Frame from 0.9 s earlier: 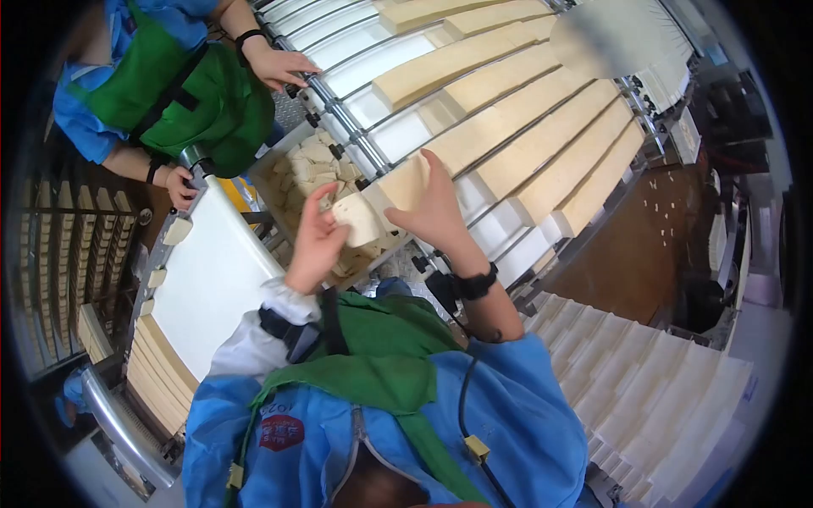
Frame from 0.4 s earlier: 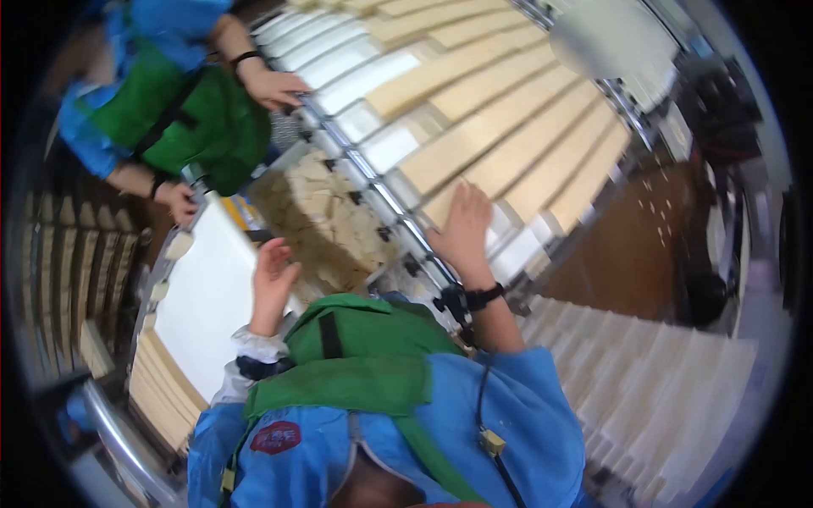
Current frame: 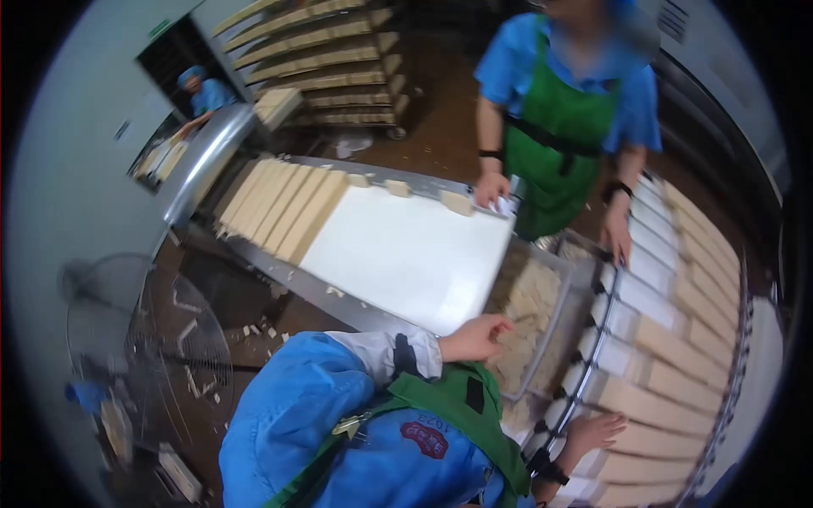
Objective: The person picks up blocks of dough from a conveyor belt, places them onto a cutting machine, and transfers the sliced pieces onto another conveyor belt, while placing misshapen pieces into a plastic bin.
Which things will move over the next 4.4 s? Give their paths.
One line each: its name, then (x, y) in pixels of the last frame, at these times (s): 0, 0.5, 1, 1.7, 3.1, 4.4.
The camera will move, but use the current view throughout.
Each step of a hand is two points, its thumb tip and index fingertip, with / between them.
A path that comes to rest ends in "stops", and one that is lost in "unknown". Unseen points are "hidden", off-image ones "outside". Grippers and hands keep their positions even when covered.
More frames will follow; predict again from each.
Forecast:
left hand: (498, 347)/(507, 330) (447, 325)/(452, 308) (437, 322)/(441, 308) (434, 327)/(439, 313) (431, 330)/(436, 317) (435, 334)/(441, 323)
right hand: (583, 417)/(622, 413) (538, 353)/(565, 334) (518, 350)/(542, 331) (508, 354)/(533, 335) (576, 369)/(594, 368) (570, 353)/(592, 367)

